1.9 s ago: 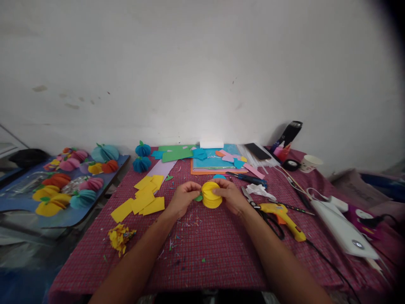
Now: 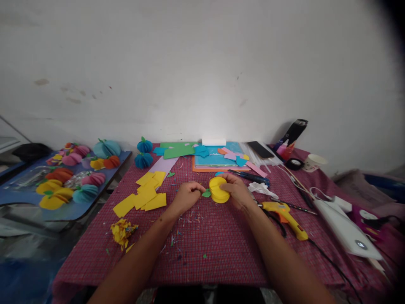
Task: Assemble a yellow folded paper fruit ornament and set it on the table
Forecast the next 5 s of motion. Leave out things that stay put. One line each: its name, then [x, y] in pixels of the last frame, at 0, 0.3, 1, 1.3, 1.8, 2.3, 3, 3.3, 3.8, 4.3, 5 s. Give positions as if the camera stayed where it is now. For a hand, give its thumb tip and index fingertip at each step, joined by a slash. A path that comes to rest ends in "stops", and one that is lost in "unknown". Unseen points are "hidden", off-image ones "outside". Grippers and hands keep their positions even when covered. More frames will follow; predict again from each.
yellow folded paper fruit ornament: [218, 190] [219, 189] [220, 188] [221, 188] [221, 189] [221, 187] [216, 186] [213, 185] [201, 175] [165, 160] [167, 160]
left hand: [198, 194]/[206, 192] [202, 193]/[207, 193] [202, 191]/[204, 188] [200, 190]/[203, 187] [199, 189]/[201, 186] [201, 187]/[201, 183] [214, 205]/[212, 178] [208, 190]/[206, 180] [194, 178]/[192, 179] [163, 166]/[162, 167] [162, 165]/[162, 167]
right hand: [221, 187]/[219, 179] [220, 187]/[218, 179] [222, 186]/[220, 179] [223, 186]/[221, 178] [223, 186]/[221, 178] [223, 185]/[222, 178] [220, 184]/[218, 176] [220, 187]/[218, 174] [218, 188]/[215, 176] [216, 190]/[212, 183] [215, 190]/[212, 183]

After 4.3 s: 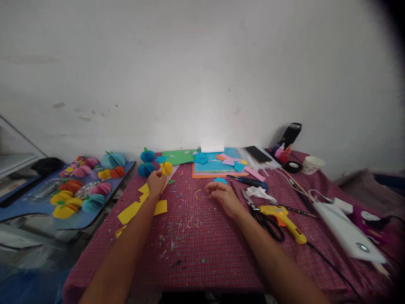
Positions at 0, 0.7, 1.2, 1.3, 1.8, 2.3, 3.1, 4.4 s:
yellow folded paper fruit ornament: [166, 168] [168, 168] [188, 172] [187, 171] [187, 172] [188, 172] [202, 188] [201, 188]
left hand: [164, 173]/[163, 174] [163, 173]/[163, 174] [179, 174]/[181, 176] [180, 175]/[181, 177] [179, 177]/[179, 174] [179, 172]/[180, 170] [196, 190]/[198, 193] [203, 198]/[201, 195]
right hand: [213, 194]/[209, 188] [213, 195]/[209, 189] [212, 194]/[209, 189] [212, 194]/[209, 189] [212, 194]/[209, 190] [209, 195]/[207, 193] [205, 195]/[205, 190] [207, 197]/[207, 205]

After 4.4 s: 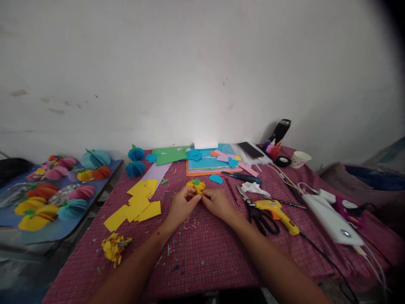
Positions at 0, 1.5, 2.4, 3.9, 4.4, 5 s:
left hand: [199, 197]/[197, 194] [192, 192]/[193, 193] [190, 192]/[191, 195] stops
right hand: [202, 196]/[204, 204] [201, 196]/[205, 200] [205, 192]/[207, 197] [208, 195]/[198, 189] [209, 194]/[199, 191] [209, 195]/[198, 187]

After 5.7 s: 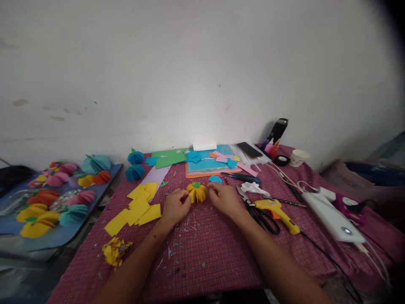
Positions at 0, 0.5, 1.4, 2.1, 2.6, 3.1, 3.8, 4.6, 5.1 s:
blue rounded paper cutout: [215, 179] [215, 179] [215, 179] [215, 179] [215, 179] [212, 184] [205, 196] [194, 192] [192, 192]
left hand: [189, 197]/[190, 199] [183, 195]/[185, 187] [195, 197]/[190, 180] [187, 202]/[186, 177] [185, 199]/[184, 177] [186, 197]/[184, 178] [200, 203]/[195, 188] [193, 194]/[191, 196] [192, 192]/[190, 195]
right hand: [212, 190]/[206, 187] [206, 192]/[205, 183] [200, 201]/[203, 179] [214, 195]/[210, 195] [217, 189]/[219, 185] unknown

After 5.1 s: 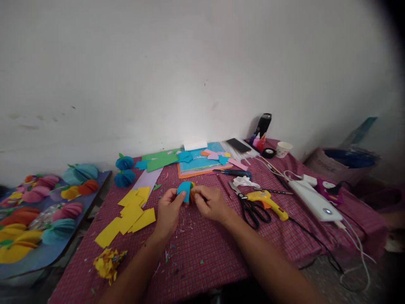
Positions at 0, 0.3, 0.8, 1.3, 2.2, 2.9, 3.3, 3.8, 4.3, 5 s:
yellow folded paper fruit ornament: [192, 188] [192, 188] [192, 188] [192, 188] [192, 188] [192, 188] [192, 188] [192, 188] [186, 187] [157, 170]
blue rounded paper cutout: [184, 191] [183, 190] [186, 193] [185, 191] [206, 172] [186, 197] [184, 195] [191, 183] [185, 198] [185, 195]
left hand: [185, 191]/[183, 195] [184, 190]/[183, 196] [186, 192]/[187, 197] [185, 191]/[186, 198] [170, 185]/[169, 183] [190, 197]/[188, 202] [187, 194]/[187, 201] [163, 185]/[159, 178] [189, 193]/[187, 187] [155, 174]/[156, 172]
right hand: [198, 196]/[191, 194] [198, 195]/[194, 197] [196, 195]/[187, 184] [198, 189]/[195, 190] [212, 175]/[209, 176] [193, 194]/[196, 200] [194, 194]/[198, 202] [202, 182]/[205, 191] [193, 195]/[198, 202] [194, 192]/[201, 200]

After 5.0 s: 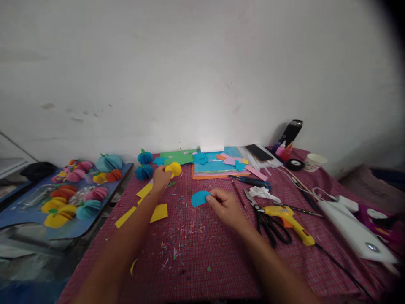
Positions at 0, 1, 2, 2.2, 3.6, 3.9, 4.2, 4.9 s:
yellow folded paper fruit ornament: [173, 170] [164, 170] stops
blue rounded paper cutout: [200, 198] [203, 192] [204, 193] [208, 194] [203, 192] stops
left hand: [171, 173]/[171, 171] [201, 183]/[199, 180] [203, 191]/[202, 196] [208, 195]/[205, 201] stops
right hand: [208, 197]/[214, 206] [209, 191]/[214, 199] [211, 189]/[213, 197] [215, 185]/[216, 194] [286, 220]/[282, 216] [293, 224]/[288, 217] [296, 225]/[289, 218] [275, 230]/[276, 228]

